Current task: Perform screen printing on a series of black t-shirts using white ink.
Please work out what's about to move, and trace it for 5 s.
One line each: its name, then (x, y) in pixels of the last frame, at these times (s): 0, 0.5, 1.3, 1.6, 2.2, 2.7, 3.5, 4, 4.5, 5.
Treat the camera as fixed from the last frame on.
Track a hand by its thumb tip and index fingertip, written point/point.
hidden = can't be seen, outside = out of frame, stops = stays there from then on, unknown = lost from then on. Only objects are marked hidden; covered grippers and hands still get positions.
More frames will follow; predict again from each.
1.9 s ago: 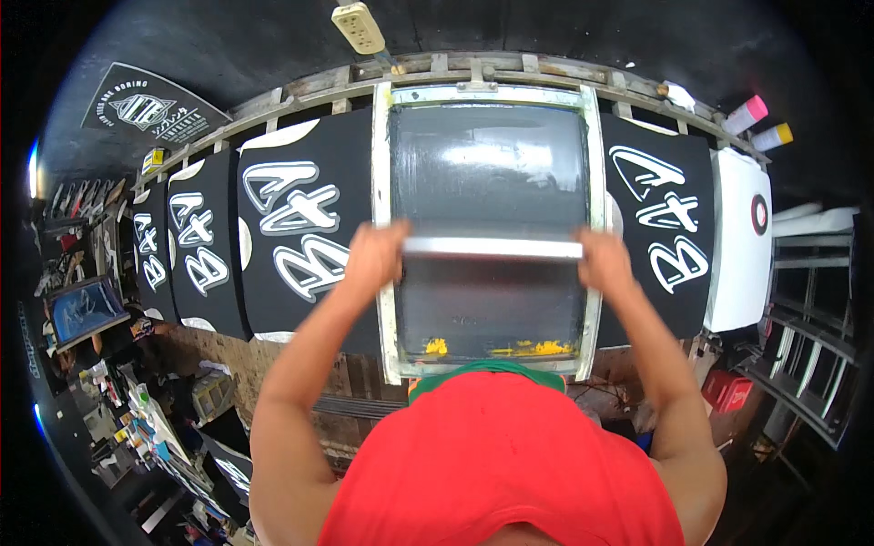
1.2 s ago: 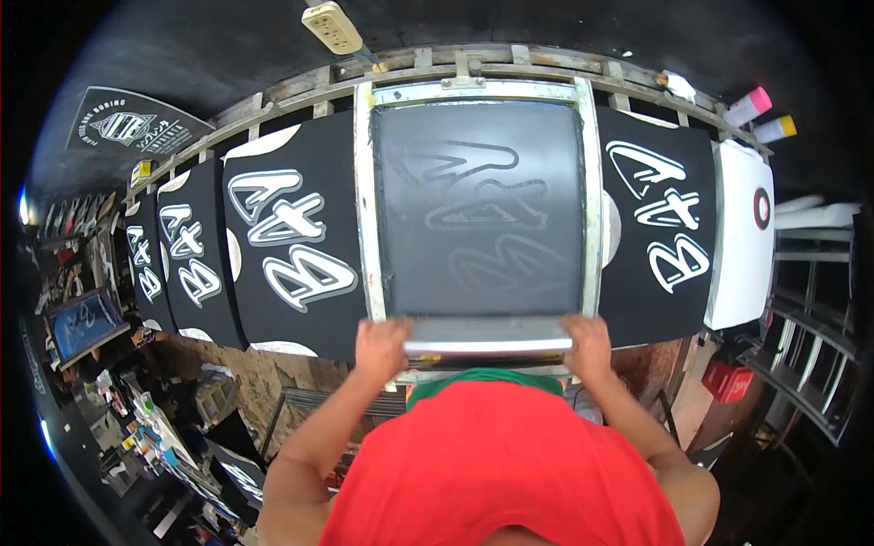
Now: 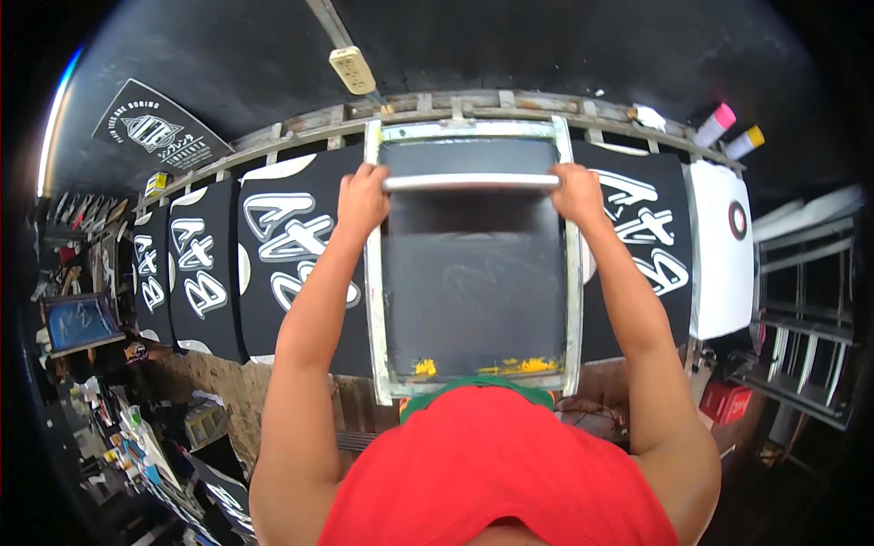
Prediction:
metal-handled squeegee: (471, 183) (467, 137) (470, 188) (478, 358) (443, 266) (547, 263) (621, 249) (623, 250) (628, 182) (639, 321)
screen printing frame: (474, 257) (474, 257) (474, 257) (474, 257) (477, 266) (575, 264) (632, 259) (628, 254) (640, 247) (640, 247)
left hand: (381, 190)/(387, 174) (394, 150)/(394, 123) (388, 193)/(394, 181) (397, 366)/(405, 348) (399, 319)/(388, 310) (498, 320)/(483, 310) (603, 301)/(577, 302) (600, 300)/(575, 293) (572, 181)/(580, 166) (582, 327)/(590, 304)
right hand: (553, 187)/(551, 175) (541, 152)/(541, 125) (553, 189)/(546, 178) (559, 359)/(552, 340) (593, 317)/(581, 332) (658, 338)/(637, 352) (698, 310)/(688, 317) (693, 294)/(700, 285) (674, 190)/(664, 177) (681, 318)/(674, 298)

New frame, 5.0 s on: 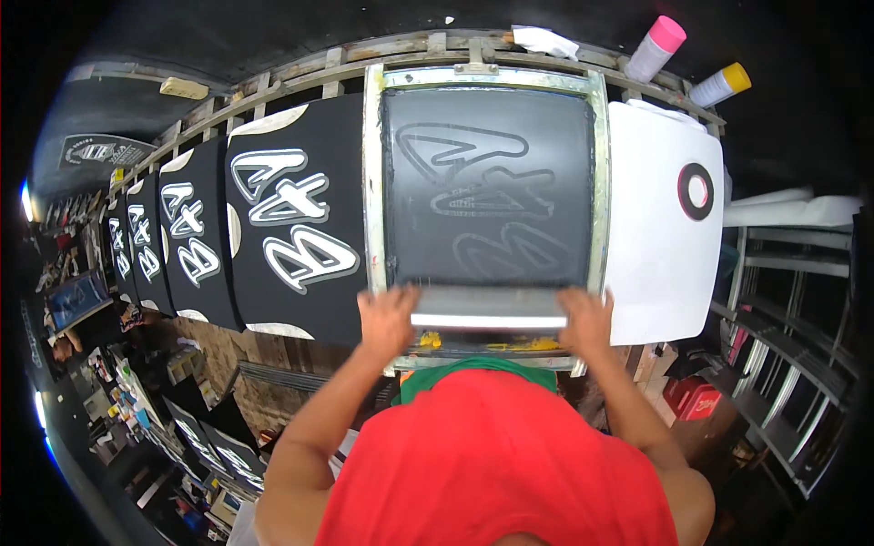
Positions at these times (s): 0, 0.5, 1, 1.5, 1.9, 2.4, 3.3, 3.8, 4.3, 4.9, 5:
metal-handled squeegee: (489, 314) (491, 103) (489, 122) (486, 311) (492, 114) (485, 251) (488, 277) (489, 104) (488, 96) (493, 169) (489, 230)
left hand: (404, 309)/(414, 285) (401, 106)/(410, 94) (399, 125)/(403, 113) (396, 301)/(405, 291) (397, 125)/(409, 106) (390, 249)/(405, 225) (389, 279)/(398, 259) (407, 109)/(406, 85) (398, 102)/(404, 79) (396, 175)/(403, 159) (395, 236)/(404, 218)
right hand: (568, 318)/(562, 289) (579, 123)/(571, 106) (575, 138)/(573, 124) (575, 311)/(565, 291) (581, 127)/(569, 110) (580, 259)/(567, 231) (584, 282)/(571, 262) (574, 117)/(574, 101) (572, 115)/(573, 93) (584, 179)/(574, 162) (585, 238)/(575, 219)

